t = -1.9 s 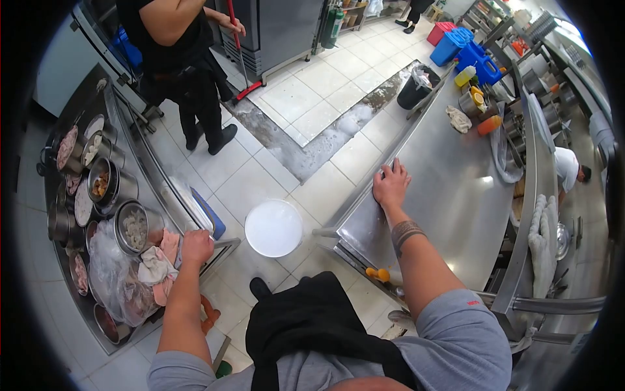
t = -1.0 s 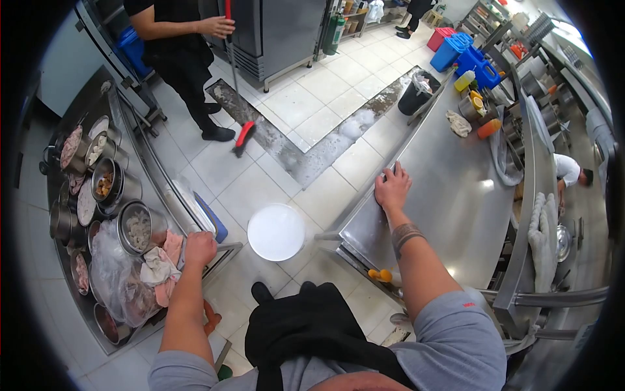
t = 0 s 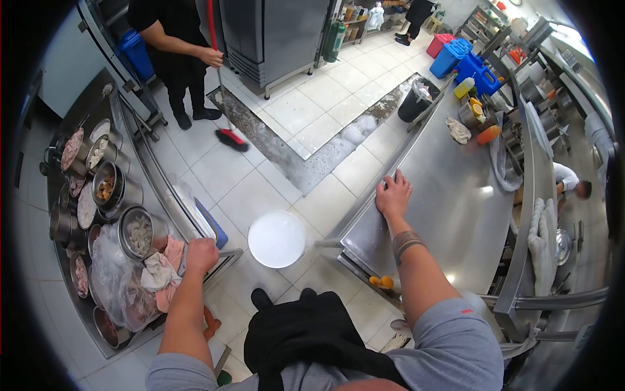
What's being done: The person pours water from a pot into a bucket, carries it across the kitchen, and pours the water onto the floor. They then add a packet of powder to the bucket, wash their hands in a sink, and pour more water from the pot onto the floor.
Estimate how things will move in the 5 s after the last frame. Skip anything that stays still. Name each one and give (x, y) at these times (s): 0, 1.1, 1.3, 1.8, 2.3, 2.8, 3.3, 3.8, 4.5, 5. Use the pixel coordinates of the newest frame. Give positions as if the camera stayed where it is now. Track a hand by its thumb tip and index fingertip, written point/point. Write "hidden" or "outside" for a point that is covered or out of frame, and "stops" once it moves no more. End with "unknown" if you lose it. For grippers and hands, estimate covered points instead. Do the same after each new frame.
left hand: (215, 248)/(212, 248) (214, 249)/(212, 249) (214, 249)/(211, 248) (214, 248)/(212, 248) (214, 248)/(212, 248) (237, 285)/(232, 275) outside outside outside outside

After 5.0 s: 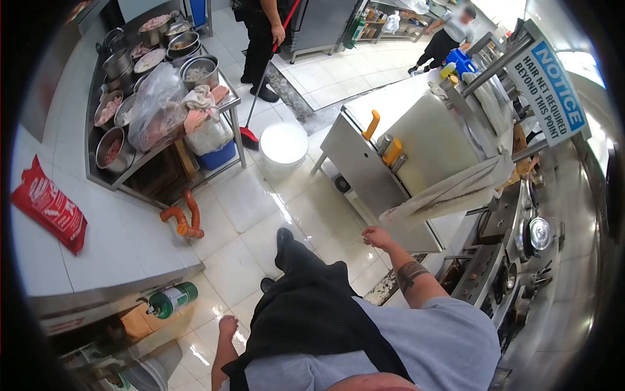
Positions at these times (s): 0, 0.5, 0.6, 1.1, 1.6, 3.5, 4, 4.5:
left hand: (238, 319)/(237, 319) (215, 236)/(212, 232) (218, 235)/(215, 231) (238, 158)/(239, 157) (253, 84)/(252, 86) (266, 90)/(264, 91) (234, 284)/(231, 284) (244, 313)/(244, 316)
right hand: (364, 235)/(363, 235) (360, 232)/(360, 235) (357, 217)/(357, 220) (295, 167)/(293, 170) (285, 131)/(285, 135) (296, 125)/(296, 129) (346, 220)/(346, 224) (355, 239)/(356, 240)

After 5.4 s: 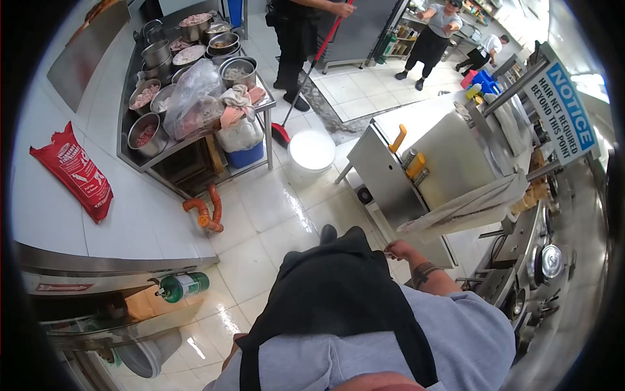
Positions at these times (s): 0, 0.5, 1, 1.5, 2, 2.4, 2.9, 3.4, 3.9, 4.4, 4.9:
white plastic bucket: (311, 156) (311, 156) (311, 156) (311, 156) (314, 147) (316, 142) (311, 150) stops
left hand: (251, 335)/(249, 337) (267, 220)/(265, 217) (286, 95)/(286, 92) (287, 95)/(286, 93) (289, 92)/(289, 90) (291, 92)/(290, 91) (288, 94)/(287, 93) (280, 98)/(278, 99) stops
right hand: (386, 250)/(385, 251) (357, 218)/(354, 220) (319, 160)/(318, 166) (326, 152)/(325, 162) (319, 149)/(316, 149) (318, 142)/(314, 141) (347, 112)/(349, 113) (416, 12)/(432, 10) (445, 56)/(449, 55) (414, 22)/(423, 23) (452, 85)/(456, 86)

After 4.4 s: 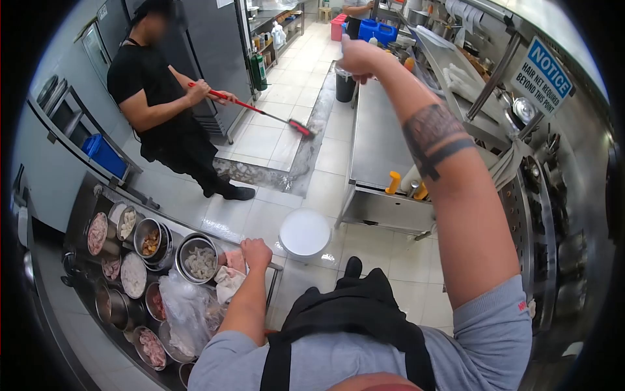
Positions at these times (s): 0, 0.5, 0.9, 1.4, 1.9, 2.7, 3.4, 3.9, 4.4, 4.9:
right hand: (351, 66)/(354, 56) (421, 106)/(420, 101) (439, 103)/(442, 103) (439, 111)/(446, 109) stops

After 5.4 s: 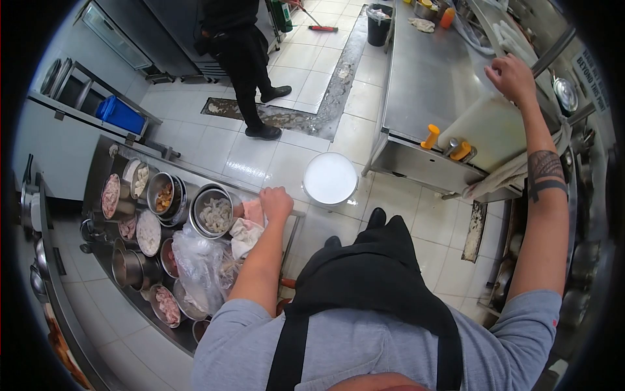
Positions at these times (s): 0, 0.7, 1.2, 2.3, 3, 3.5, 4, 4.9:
left hand: (284, 194)/(284, 195) (283, 195)/(283, 196) (283, 195)/(283, 196) (285, 195)/(284, 196) (285, 187)/(284, 188) (287, 182)/(286, 180) (285, 183)/(283, 180) (283, 180)/(282, 177)
right hand: (492, 69)/(500, 70) (493, 69)/(501, 71) (493, 70)/(501, 71) (492, 70)/(500, 71) (345, 164)/(344, 164) (355, 181)/(346, 189) (355, 161)/(350, 170) (332, 152)/(327, 158)

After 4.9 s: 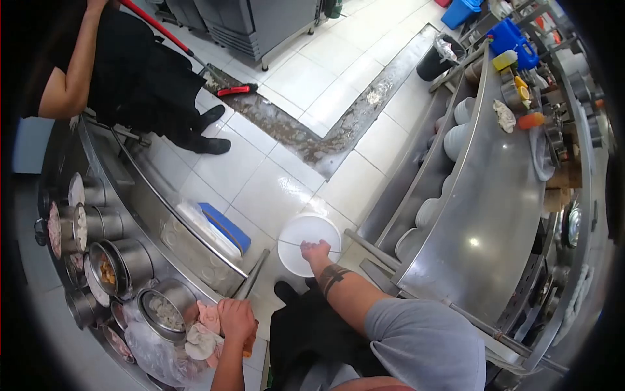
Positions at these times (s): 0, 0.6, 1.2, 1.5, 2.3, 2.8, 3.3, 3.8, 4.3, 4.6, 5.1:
white plastic bucket: (310, 244) (336, 219) (336, 217) (345, 205) (353, 201) (346, 207) (346, 207) (346, 207) (346, 207) hidden hidden
left hand: (250, 307)/(249, 302) (250, 309)/(250, 303) (249, 306)/(250, 301) (249, 306)/(248, 302) (248, 317)/(247, 318) (250, 320)/(248, 319) (249, 319)/(241, 315) (291, 370)/(291, 365) outside outside outside
right hand: (322, 238)/(313, 237) (358, 210)/(353, 209) (353, 209)/(354, 211) (356, 199)/(358, 201) (362, 220)/(360, 223) (352, 278)/(354, 274) (392, 350)/(394, 346) outside outside outside outside

